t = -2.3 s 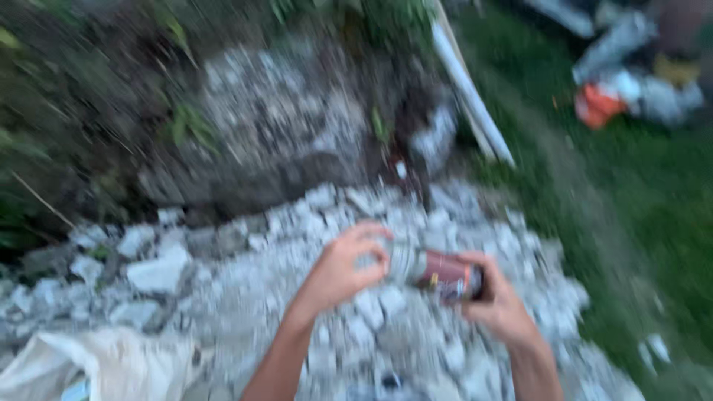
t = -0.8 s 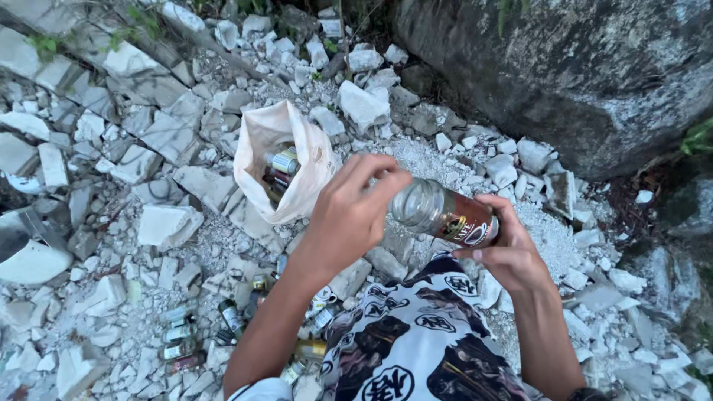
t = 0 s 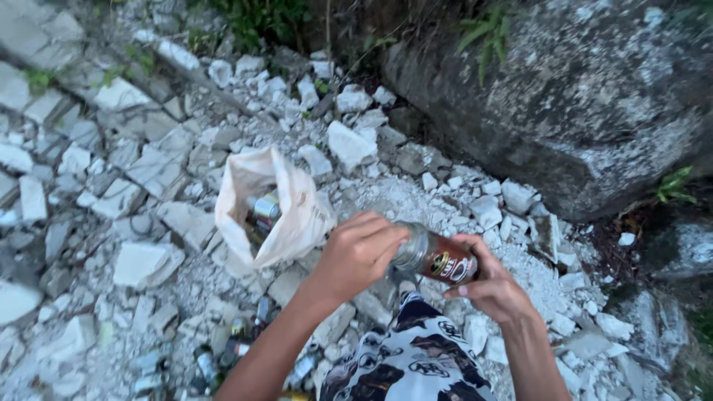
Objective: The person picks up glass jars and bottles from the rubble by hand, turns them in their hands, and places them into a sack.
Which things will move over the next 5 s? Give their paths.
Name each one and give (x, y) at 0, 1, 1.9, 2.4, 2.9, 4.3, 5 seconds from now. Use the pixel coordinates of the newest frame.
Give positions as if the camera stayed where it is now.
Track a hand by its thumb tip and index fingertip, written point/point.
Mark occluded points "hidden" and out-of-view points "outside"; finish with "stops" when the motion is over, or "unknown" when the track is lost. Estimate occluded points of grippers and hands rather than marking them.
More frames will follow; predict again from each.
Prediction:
glass coffee jar with a reddish-brown label: (437, 256) (414, 153) (289, 140) (299, 93) (324, 115) (230, 218) (277, 222)
left hand: (401, 242)/(405, 232) (388, 144)/(378, 124) (287, 182)/(289, 185) (304, 132)/(309, 133) (320, 157)/(330, 157) (238, 208)/(238, 226) (283, 215)/(282, 230)
right hand: (464, 292)/(456, 239) (449, 175)/(429, 144) (304, 124)/(273, 111) (319, 72)/(290, 64) (347, 104)/(318, 93) (272, 166)/(257, 166) (306, 173)/(311, 172)

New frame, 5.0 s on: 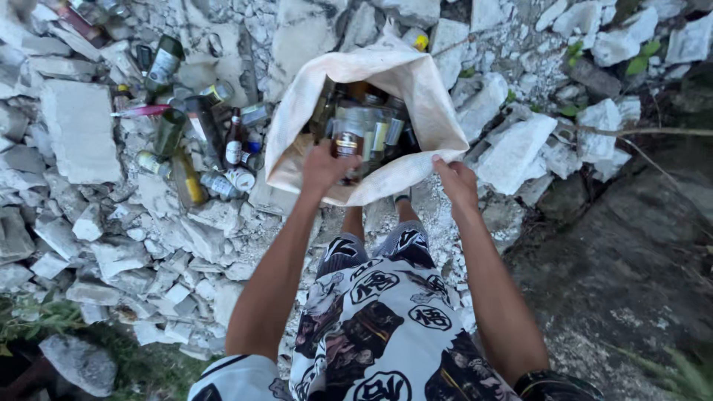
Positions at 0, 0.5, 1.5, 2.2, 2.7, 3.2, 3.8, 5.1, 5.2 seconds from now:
glass coffee jar with a reddish-brown label: (348, 145) (407, 143) (408, 147) hidden hidden hidden hidden hidden hidden
left hand: (358, 161)/(340, 151) (419, 160)/(399, 149) (415, 158)/(401, 160) (305, 249)/(280, 242) (243, 356)/(228, 352) outside outside outside outside
right hand: (441, 161)/(446, 161) (454, 186)/(468, 181) (476, 173)/(486, 159) (420, 179)/(411, 160) (350, 257)/(336, 239) (348, 313)/(338, 295) (288, 389)/(272, 375) outside outside

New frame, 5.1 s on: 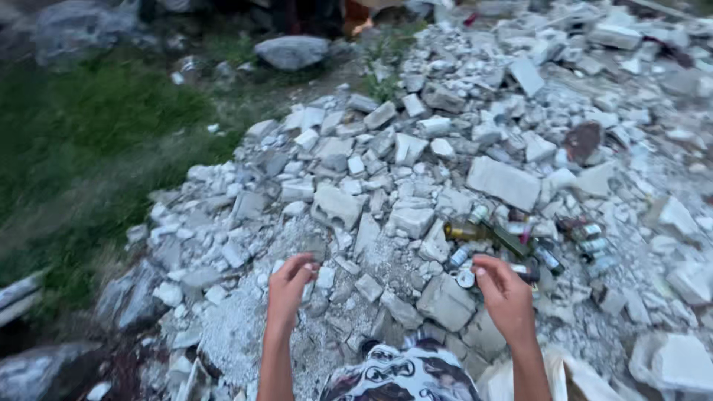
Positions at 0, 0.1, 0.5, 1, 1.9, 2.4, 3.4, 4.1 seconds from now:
left hand: (310, 266)/(313, 256) (308, 263)/(311, 253) (315, 231)/(320, 224) (321, 158)/(325, 155) (354, 100)/(358, 100) (343, 66)/(347, 67) (449, 3)/(454, 6) outside/(531, 3)
right hand: (482, 272)/(478, 261) (481, 278)/(478, 267) (490, 237)/(487, 228) (508, 168)/(506, 161) (532, 148)/(532, 144) (515, 103)/(515, 100) (562, 99)/(565, 96) (629, 97)/(631, 96)

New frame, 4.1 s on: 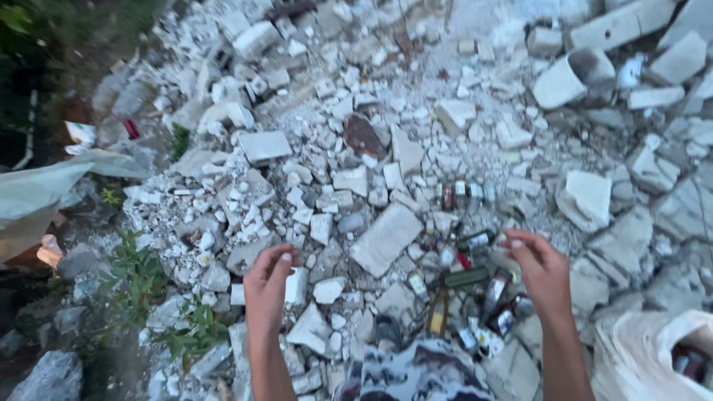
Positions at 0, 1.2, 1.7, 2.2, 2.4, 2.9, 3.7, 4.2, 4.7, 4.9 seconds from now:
left hand: (287, 255)/(292, 246) (317, 188)/(319, 171) (328, 149)/(331, 135) (357, 84)/(364, 70) (368, 75)/(373, 61) (415, 42)/(424, 37) outside outside outside outside
right hand: (517, 243)/(508, 233) (460, 222)/(462, 218) (476, 192)/(479, 187) (497, 125)/(504, 121) (517, 120)/(522, 118) (519, 130)/(522, 133) (496, 100)/(512, 101) (566, 36)/(574, 34) (550, 53)/(563, 59) (533, 37)/(542, 48)

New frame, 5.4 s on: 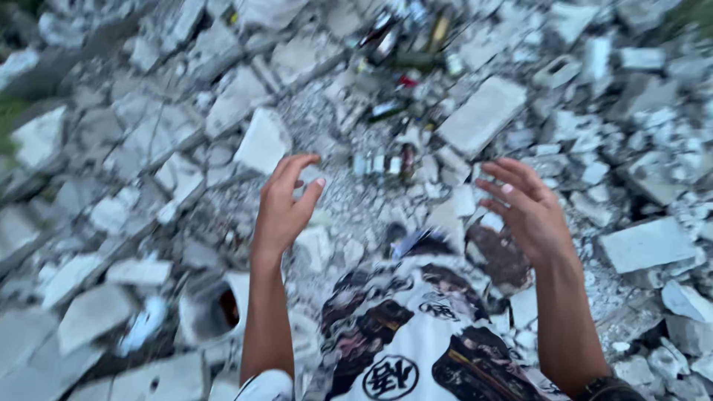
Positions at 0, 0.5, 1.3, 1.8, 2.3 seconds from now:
left hand: (317, 179)/(313, 155) (335, 170)/(330, 153) (369, 176)/(351, 165) (358, 174)/(350, 172) (365, 177)/(358, 177)
right hand: (504, 185)/(499, 159) (457, 155)/(456, 138) (413, 168)/(417, 157) (430, 199)/(435, 189) (422, 197)/(430, 185)

